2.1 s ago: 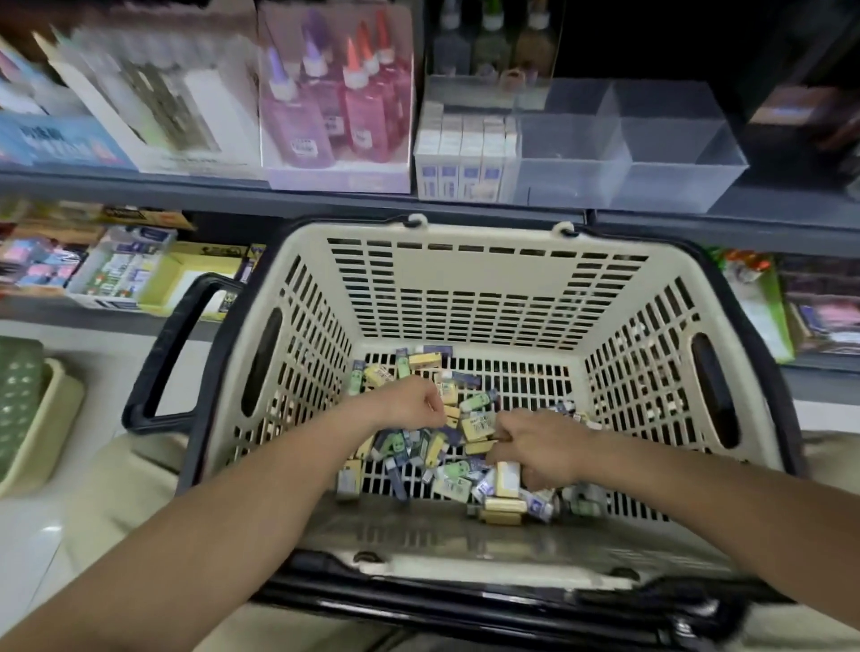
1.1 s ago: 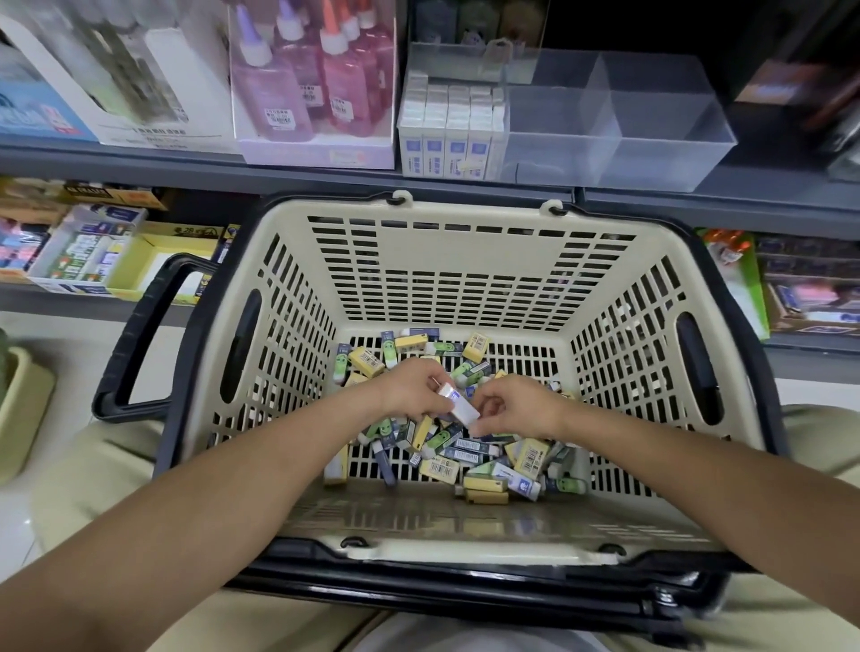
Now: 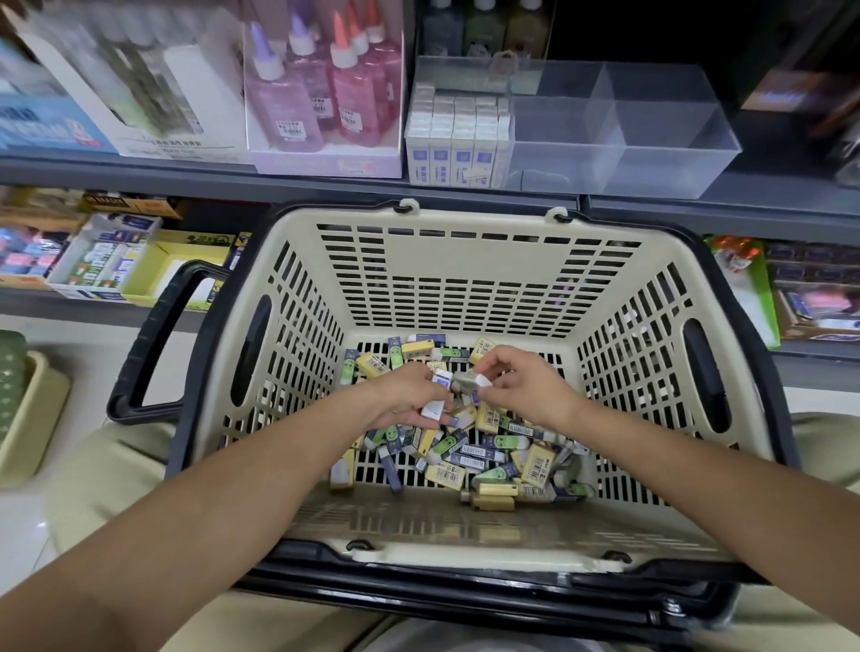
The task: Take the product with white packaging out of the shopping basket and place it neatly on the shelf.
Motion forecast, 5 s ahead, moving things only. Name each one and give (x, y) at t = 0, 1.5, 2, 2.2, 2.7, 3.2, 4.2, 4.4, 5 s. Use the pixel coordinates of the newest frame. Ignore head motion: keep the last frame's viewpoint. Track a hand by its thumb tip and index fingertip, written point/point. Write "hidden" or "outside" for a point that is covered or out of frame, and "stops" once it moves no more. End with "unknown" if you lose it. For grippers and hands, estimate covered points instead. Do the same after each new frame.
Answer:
white eraser with blue label: (435, 401) (410, 394) (432, 389) (433, 391) (432, 389) (402, 352) (411, 372) (400, 355) (421, 330)
white eraser with blue label: (472, 383) (419, 362) (437, 353) (441, 354) (440, 355) (408, 319) (424, 340) (409, 323) (436, 297)
white eraser with blue label: hidden (471, 377) (441, 347) (446, 348) (445, 349) (414, 313) (436, 337) (418, 317) (445, 293)
white eraser with blue label: (576, 433) (576, 433) (576, 433) (576, 433) (576, 433) (576, 433) (457, 368) (487, 360) (486, 326)
left hand: (453, 391)/(450, 389) (444, 384)/(441, 372) (465, 375)/(455, 357) (467, 378)/(459, 359) (464, 380)/(457, 362) (433, 340)/(429, 328) (451, 362)/(452, 355) (439, 345)/(435, 335) (463, 328)/(462, 315)
right hand: (473, 396)/(472, 381) (476, 383)/(483, 378) (553, 409)/(560, 404) (529, 427)/(522, 414) (592, 396)/(575, 402) (590, 412)/(584, 422) (479, 346)/(467, 342) (497, 337)/(487, 333) (498, 317)/(489, 309)

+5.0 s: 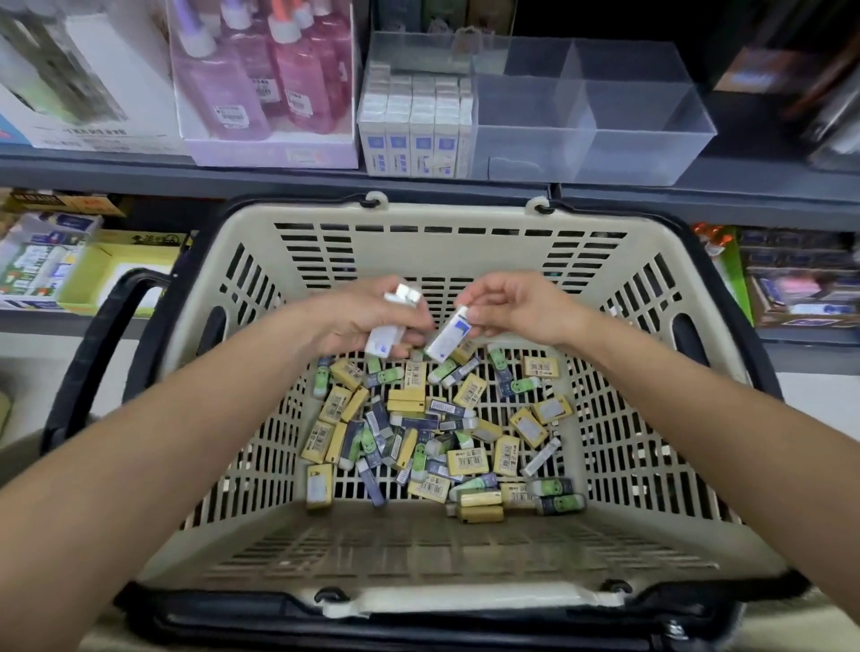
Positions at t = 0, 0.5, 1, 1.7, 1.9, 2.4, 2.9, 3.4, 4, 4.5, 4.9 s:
white eraser with blue label: (384, 336) (399, 350) (405, 353) (393, 354) (396, 343) (383, 301) (364, 228) (318, 154) (321, 159) (319, 155) (312, 149)
white eraser with blue label: (399, 300) (412, 316) (420, 317) (408, 318) (410, 306) (393, 254) (373, 170) (304, 101) (306, 108) (298, 99) (288, 90)
white eraser with blue label: (410, 294) (424, 309) (433, 311) (419, 313) (424, 301) (407, 250) (389, 164) (315, 92) (316, 99) (308, 88) (298, 78)
white eraser with blue label: (449, 336) (439, 330) (445, 335) (430, 334) (434, 318) (422, 264) (409, 178) (342, 91) (349, 104) (349, 88) (344, 77)
white eraser with blue label: (542, 457) (542, 457) (542, 457) (463, 376) (456, 329) (451, 258) (456, 183) (416, 25) (381, 68) (369, 46) (356, 23)
left hand: (430, 332)/(430, 318) (439, 340)/(439, 321) (446, 344)/(449, 321) (435, 342)/(436, 320) (443, 334)/(443, 309) (440, 277)/(438, 257) (421, 198)/(417, 169) (352, 112)/(330, 83) (354, 120)/(336, 94) (351, 103)/(333, 85) (351, 106)/(326, 81)
right hand: (469, 318)/(458, 310) (506, 383)/(506, 387) (576, 457)/(556, 439) (477, 357)/(470, 351) (475, 317)/(465, 305) (472, 244)/(462, 231) (472, 183)/(458, 151) (433, 10)/(418, 4) (396, 38)/(385, 56) (351, 61)/(344, 60) (361, 62)/(361, 62)

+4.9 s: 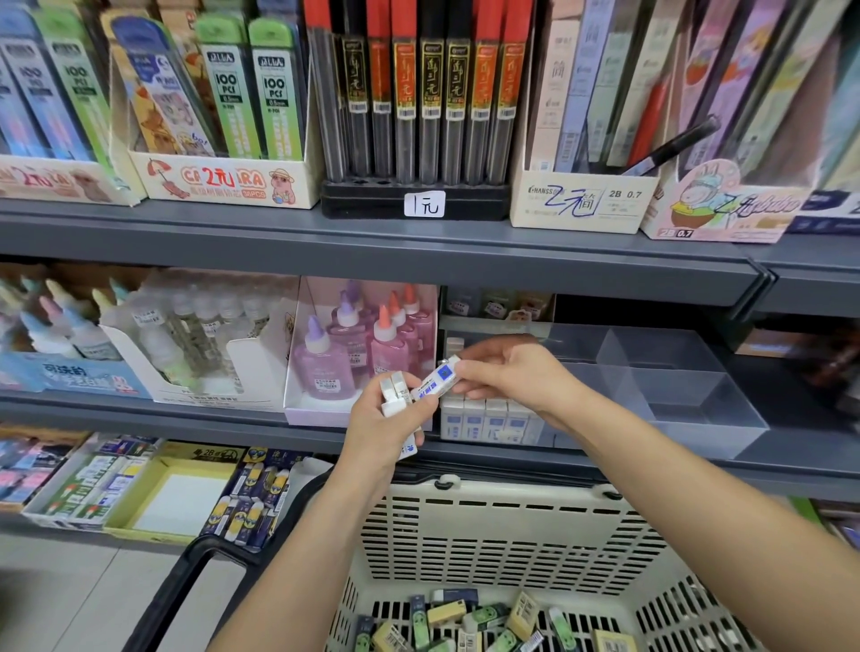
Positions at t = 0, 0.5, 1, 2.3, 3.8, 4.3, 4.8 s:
white eraser with blue label: (390, 390) (389, 395) (385, 391) (388, 384) (476, 308) (460, 320) (457, 327)
white eraser with blue label: (400, 384) (413, 397) (419, 395) (473, 309) (455, 337) stops
white eraser with blue label: (437, 380) (469, 318) (455, 338) (454, 346) stops
left hand: (439, 398)/(423, 387) (422, 392)/(417, 384) (415, 401)/(414, 383) (415, 389)/(406, 373) (412, 377)/(426, 378) (415, 378)/(428, 385) (411, 400)/(406, 384)
right hand: (451, 368)/(448, 363) (478, 302)/(474, 307) (465, 318)/(451, 316) (475, 302)/(481, 309) (484, 293)/(487, 298) (467, 310)/(466, 310) (475, 322)/(459, 320)

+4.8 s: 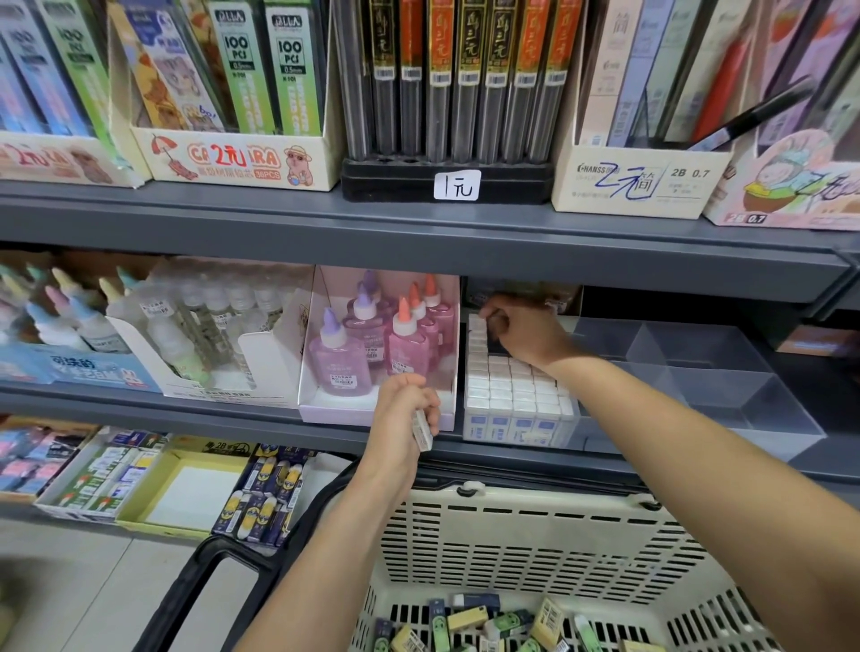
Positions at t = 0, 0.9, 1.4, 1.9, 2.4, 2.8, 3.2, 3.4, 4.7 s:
white eraser with blue label: (422, 430) (498, 333) (498, 354) (501, 363) stops
left hand: (433, 399)/(428, 381) (456, 408)/(454, 378) (464, 412)/(469, 385) (472, 486)/(484, 477) (466, 607)/(465, 606) (477, 621)/(470, 613) (491, 648)/(480, 634) outside/(445, 618) outside
right hand: (498, 315)/(480, 313) (513, 309)/(508, 315) (494, 342)/(487, 348) (562, 399)/(545, 400) outside outside outside outside outside

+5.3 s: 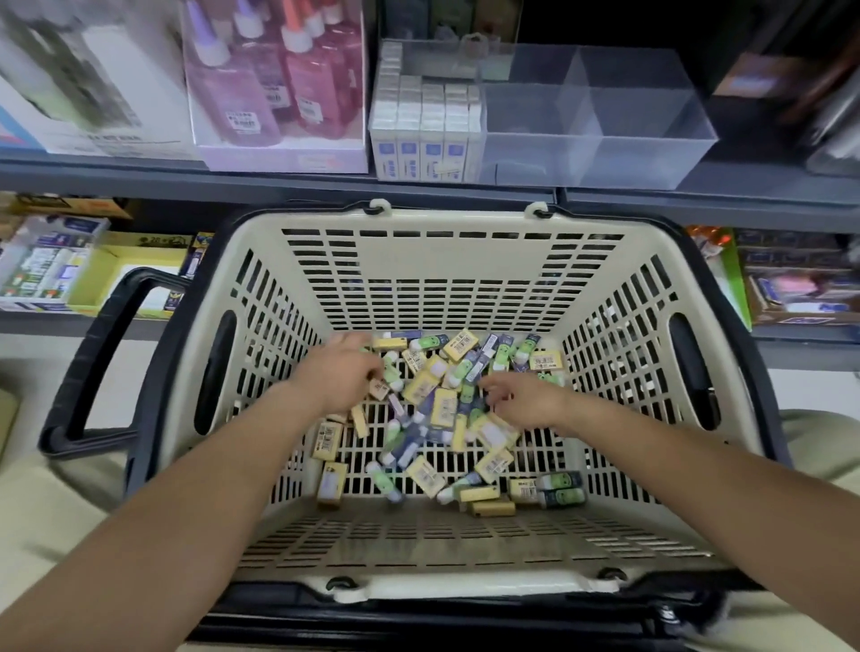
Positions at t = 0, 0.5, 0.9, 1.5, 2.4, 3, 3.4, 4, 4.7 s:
white eraser with blue label: hidden hidden (476, 495) (477, 476) (453, 361) (459, 180) (453, 27) (415, 81) (412, 73)
left hand: (378, 377)/(396, 361) (469, 495)/(473, 479) (452, 454)/(451, 441) (442, 446)/(439, 439) (429, 344)/(425, 343) (436, 171)/(452, 188) (401, 128)/(376, 87) (404, 129)/(373, 97) (435, 273)/(435, 252)
right hand: (503, 401)/(481, 380) (535, 402)/(531, 396) (489, 500)/(478, 483) (476, 481)/(473, 470) (462, 343)/(457, 343) (473, 149)/(469, 143) (469, 12)/(466, 9) (428, 69)/(426, 86) (454, 231)/(441, 239)

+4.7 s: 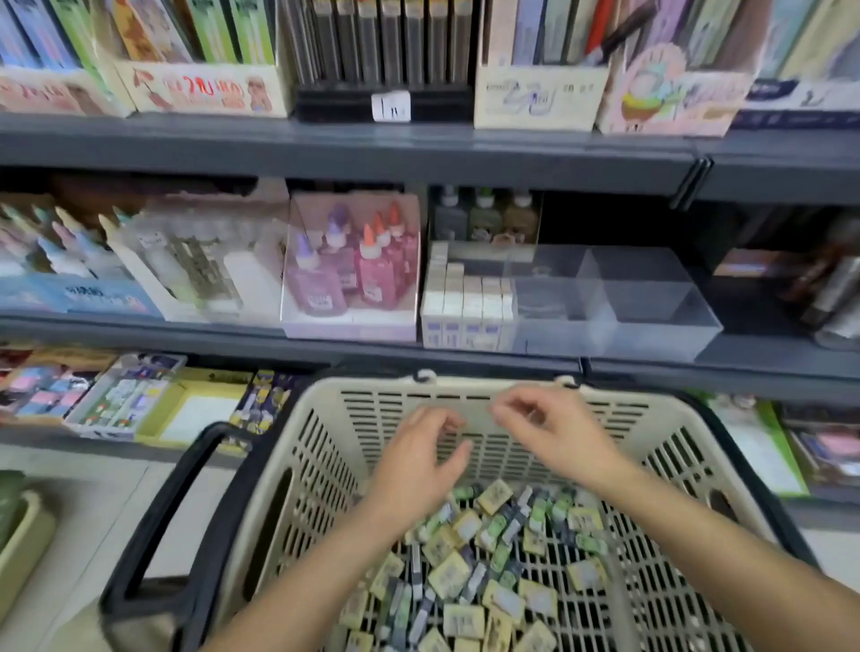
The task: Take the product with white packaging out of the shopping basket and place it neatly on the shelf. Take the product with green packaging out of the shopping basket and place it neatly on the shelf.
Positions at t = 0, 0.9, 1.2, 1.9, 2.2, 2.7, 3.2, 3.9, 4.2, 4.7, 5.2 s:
green and black eraser: hidden (440, 518) (440, 523) (439, 489) (453, 502) (444, 513) (442, 509) (437, 537) (443, 538) (427, 537) (437, 547)
green and black eraser: hidden (492, 533) (494, 531) (473, 498) (474, 526) (458, 509) (454, 508) (451, 540) (453, 538) (442, 537) (453, 544)
green and black eraser: hidden hidden hidden hidden hidden (485, 474) (467, 501) (464, 534) (462, 520) (452, 530) (459, 511)
green and black eraser: hidden (502, 563) (502, 563) (502, 563) (502, 563) (502, 563) (502, 563) (502, 563) (503, 583) (506, 565) (487, 547)
left hand: (474, 441)/(474, 420) (434, 530)/(432, 502) (440, 533)/(433, 503) (453, 497)/(453, 499) (469, 496)/(477, 498) (464, 482)/(477, 494) (473, 498)/(473, 490) (471, 527)/(464, 514) (470, 521)/(478, 512) (466, 512)/(460, 510) (490, 533)/(485, 521)
right hand: (492, 409)/(480, 414) (506, 536)/(496, 516) (503, 542)/(493, 505) (470, 519)/(485, 510) (461, 507)/(467, 516) (480, 483)/(481, 470) (471, 511)/(463, 484) (517, 581)/(508, 546) (519, 608)/(505, 562) (519, 577)/(503, 545) (497, 546)/(487, 509)

